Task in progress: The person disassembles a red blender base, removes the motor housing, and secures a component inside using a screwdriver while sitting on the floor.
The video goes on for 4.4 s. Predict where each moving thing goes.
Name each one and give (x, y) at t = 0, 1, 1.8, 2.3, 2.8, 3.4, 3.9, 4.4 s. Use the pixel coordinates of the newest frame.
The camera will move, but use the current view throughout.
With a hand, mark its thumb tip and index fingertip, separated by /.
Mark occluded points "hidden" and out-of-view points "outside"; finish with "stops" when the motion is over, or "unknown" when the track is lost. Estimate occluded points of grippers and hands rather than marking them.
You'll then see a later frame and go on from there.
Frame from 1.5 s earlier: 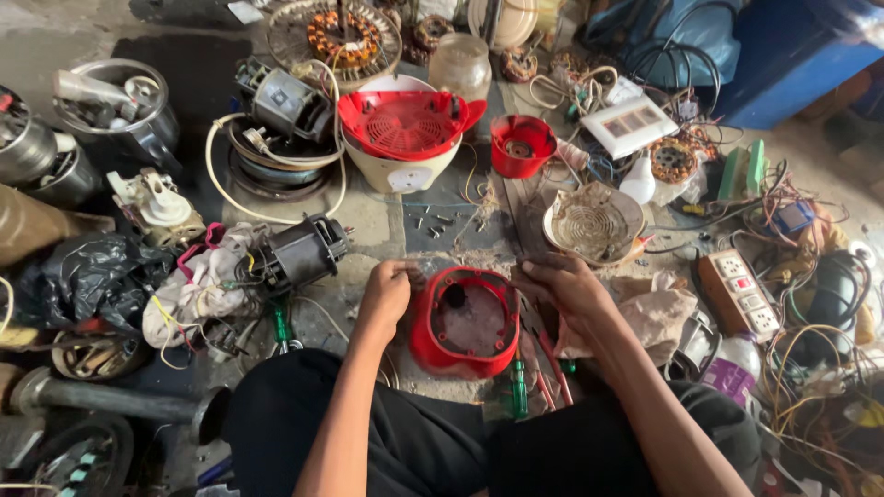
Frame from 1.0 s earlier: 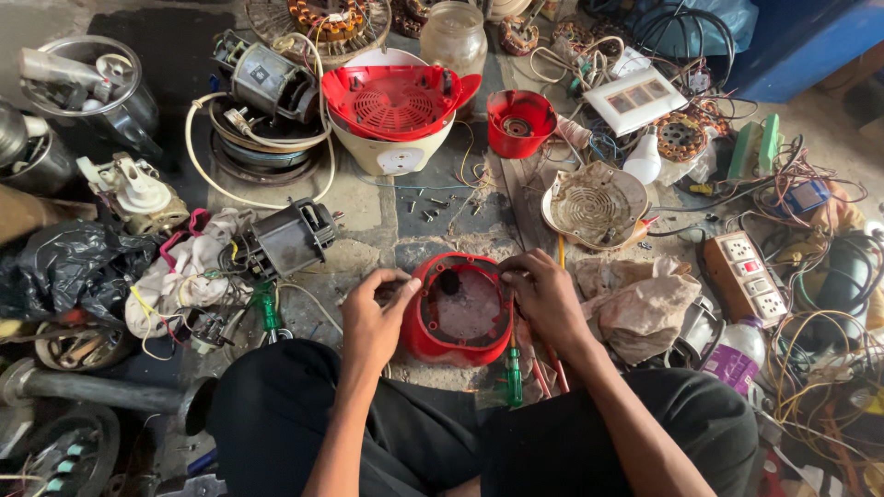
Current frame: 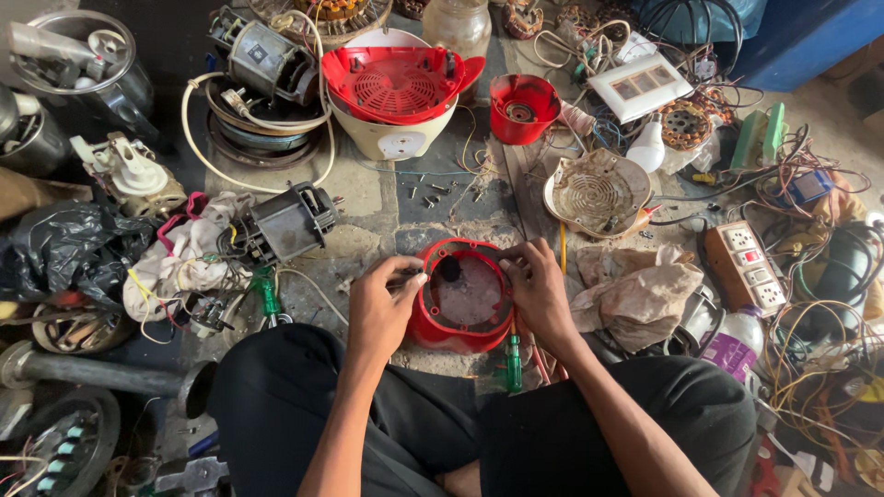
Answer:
left hand: (423, 276)/(420, 265) (427, 282)/(424, 269) (439, 322)/(441, 312) (444, 320)/(438, 317) (416, 281)/(411, 280) (413, 190)/(407, 178) (391, 177)/(400, 171) (408, 187)/(409, 202)
right hand: (504, 263)/(504, 256) (502, 287)/(497, 265) (498, 282)/(521, 238) (497, 281)/(514, 245) (477, 202)/(474, 191) (438, 184)/(437, 178) (411, 176)/(410, 175) (446, 204)/(437, 189)

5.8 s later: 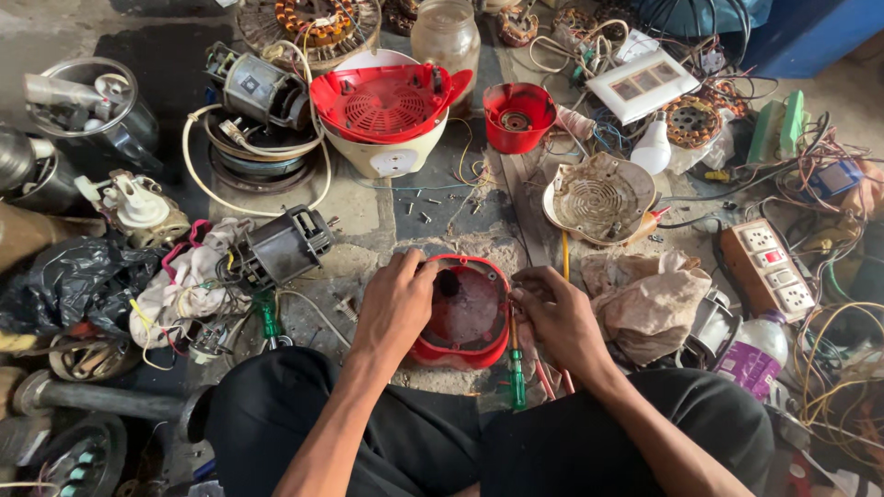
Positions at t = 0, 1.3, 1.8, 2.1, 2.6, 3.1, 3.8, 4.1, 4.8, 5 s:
red blender base housing: (460, 311) (456, 308) (457, 308) (461, 304) (452, 268) (432, 253) stops
black blender motor: (286, 247) (286, 247) (286, 247) (286, 247) (286, 247) (286, 247) (278, 232) (289, 209) (330, 251) (318, 258)
left hand: (427, 279)/(433, 266) (430, 273)/(429, 265) (433, 275)/(420, 240) (437, 294)/(411, 274) (432, 261)/(396, 243) (350, 310)/(331, 275) (325, 265)/(332, 272) (276, 266)/(294, 251) (275, 284)/(309, 252) (260, 288)/(306, 254)
right hand: (516, 293)/(518, 282) (497, 340)/(487, 327) (490, 337)/(487, 326) (504, 302)/(503, 295) (515, 281)/(518, 273) (410, 267)/(420, 239) (302, 270)/(258, 200) (274, 256)/(307, 180) (367, 304)/(373, 289) (361, 311)/(360, 293)

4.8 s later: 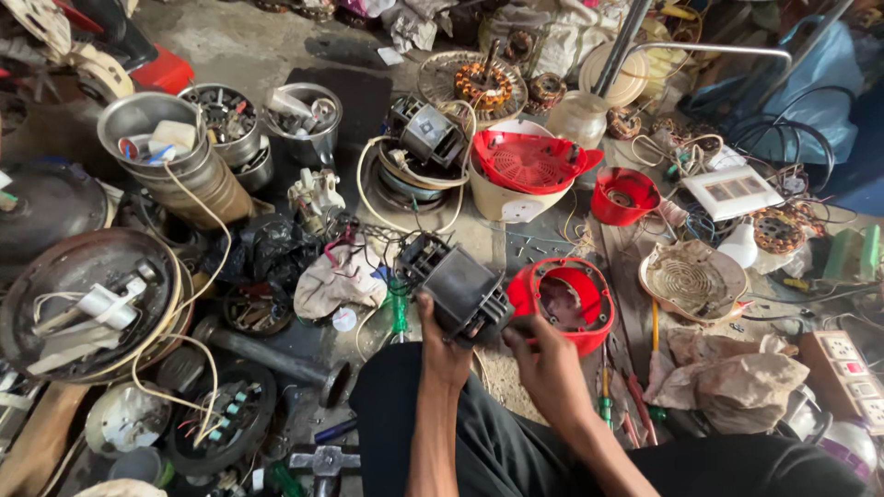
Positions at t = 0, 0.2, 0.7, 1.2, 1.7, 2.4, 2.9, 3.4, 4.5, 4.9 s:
black blender motor: (456, 286) (456, 288) (466, 289) (467, 291) (480, 294) (563, 344) (579, 369) (595, 444) (695, 391) (787, 353)
cream power cord with plug: (366, 327) (366, 327) (366, 327) (366, 327) (366, 327) (366, 327) (366, 327) (366, 327) (366, 327) (480, 295)
left hand: (420, 302)/(445, 282) (413, 301)/(448, 283) (427, 300)/(457, 282) (430, 299)/(461, 283) (459, 306)/(460, 288) (591, 393)/(532, 308) (603, 417)/(556, 346) (540, 448)/(563, 436) (538, 385)/(510, 371) (480, 296)/(459, 257)
right hand: (509, 334)/(512, 323) (506, 339)/(507, 323) (516, 329)/(507, 354) (527, 325)/(513, 356) (525, 331)/(513, 357) (555, 409)/(566, 350) (561, 436)/(578, 361) (668, 479)/(668, 415) (800, 390)/(764, 362) outside/(863, 322)

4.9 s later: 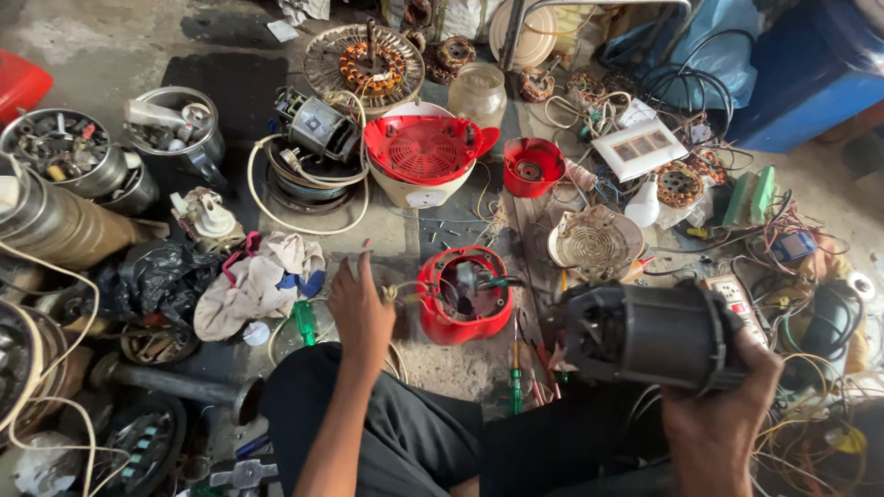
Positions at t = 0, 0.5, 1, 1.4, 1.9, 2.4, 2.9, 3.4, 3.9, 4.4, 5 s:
black blender motor: (649, 335) (739, 359) (805, 404) (864, 436) (874, 437) (867, 432) (822, 450) (779, 445) (814, 447) (836, 459) (800, 441)
cream power cord with plug: (391, 294) (343, 212) (232, 107) (296, 283) (302, 70) (253, 180) (248, 285) (270, 303) (426, 265) (471, 238) (455, 262)
long green-handled screwdriver: (305, 322) (305, 322) (305, 322) (305, 322) (305, 322) (258, 346) (334, 327) stops
left hand: (391, 294)/(364, 259) (311, 216)/(307, 219) (158, 18)/outside (236, 216)/(205, 221) (55, 44)/(78, 105) outside (280, 226)/(245, 249) (275, 326)/(255, 329) (406, 272)/(405, 275) (534, 274)/(531, 268) (500, 298)/(497, 283)
right hand: (742, 340)/(710, 303) (859, 380)/(813, 334) (783, 423)/outside (770, 443)/outside (779, 446)/outside (790, 454)/outside (752, 462)/outside (724, 470)/(853, 467) (747, 469)/outside (771, 490)/outside (742, 469)/(864, 468)

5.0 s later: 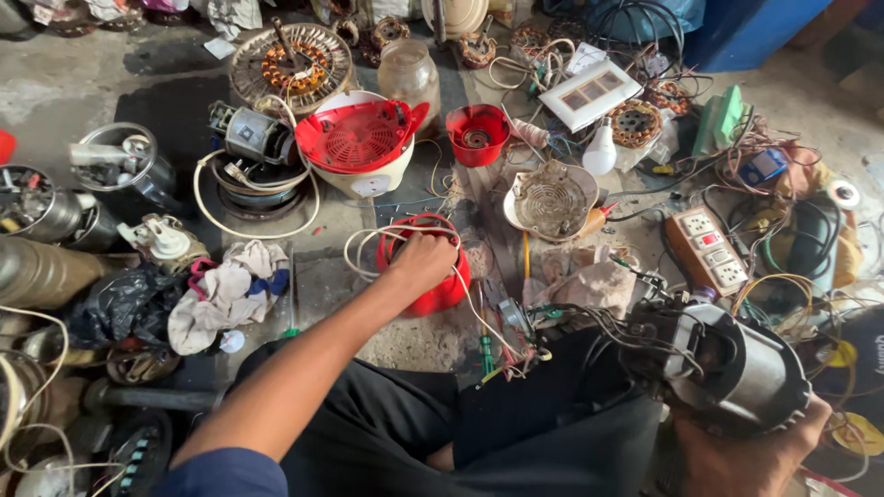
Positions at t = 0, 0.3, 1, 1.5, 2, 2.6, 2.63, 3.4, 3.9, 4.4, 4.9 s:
red blender base housing: (424, 272) (424, 272) (424, 272) (424, 272) (424, 272) (420, 265) (419, 265) (427, 299) (460, 358) (449, 333) (420, 342)
black blender motor: (721, 360) (705, 359) (697, 352) (698, 350) (690, 345) (690, 338) (692, 337) outside (817, 142) (729, 201) (562, 299)
cream power cord with plug: (401, 242) (403, 263) (433, 237) (440, 274) (449, 257) (454, 262) (454, 262) (530, 357) (488, 307) (498, 397) (458, 420)
left hand: (445, 270)/(441, 255) (379, 253)/(367, 235) (411, 245)/(407, 233) (423, 251)/(424, 246) (412, 242)/(415, 239) (392, 241)/(388, 247) (393, 247)/(384, 243) (412, 296)/(377, 282) (424, 347)/(408, 339) (408, 322)/(378, 316) (403, 335)/(353, 310)
right hand: (669, 397)/(781, 377) (659, 398)/(765, 369) (651, 392)/(757, 366) (648, 383)/(748, 361) (663, 378)/(740, 352) (645, 368)/(765, 342) (648, 368)/(771, 340) (750, 331)/outside (863, 249)/outside outside (671, 243)/(653, 180)

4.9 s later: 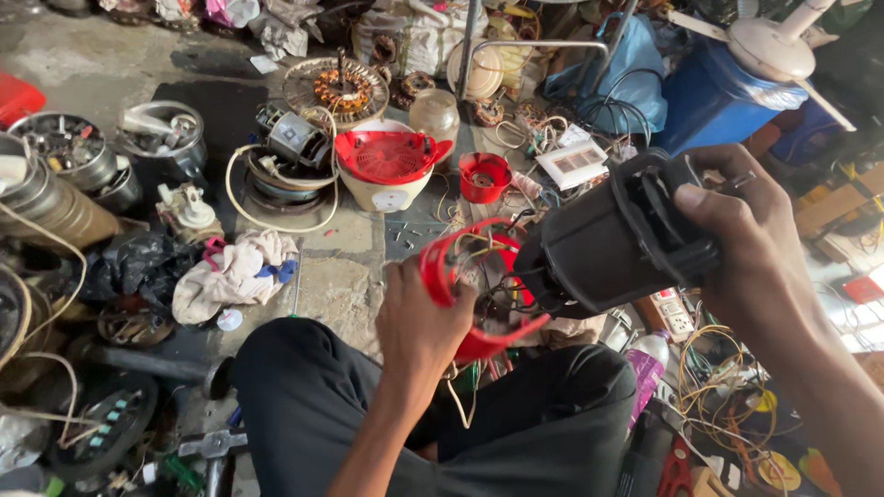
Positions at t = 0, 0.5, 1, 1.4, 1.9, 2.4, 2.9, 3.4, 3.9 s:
red blender base housing: (477, 293) (484, 296) (448, 294) (438, 304) (429, 315) (430, 366) (436, 383) (448, 309) (448, 121)
black blender motor: (615, 242) (575, 243) (504, 261) (471, 271) (454, 280) (461, 332) (476, 360) (485, 288) (502, 108)
cream power cord with plug: (463, 400) (463, 409) (458, 410) (455, 429) (450, 440) (437, 474) (426, 464) (436, 457) (422, 338)
left hand: (471, 280)/(430, 260) (470, 290)/(435, 274) (444, 294)/(408, 276) (431, 301)/(399, 280) (419, 307)/(391, 298) (419, 357)/(393, 338) (422, 368)/(411, 364) (427, 260)/(422, 292) (423, 58)/(410, 100)
right hand: (696, 194)/(679, 172) (608, 216)/(617, 190) (514, 242)/(536, 217) (471, 256)/(494, 240) (458, 264)/(481, 254) (466, 321)/(492, 304) (479, 352)/(504, 334) (485, 279)/(516, 261) (504, 118)/(546, 91)

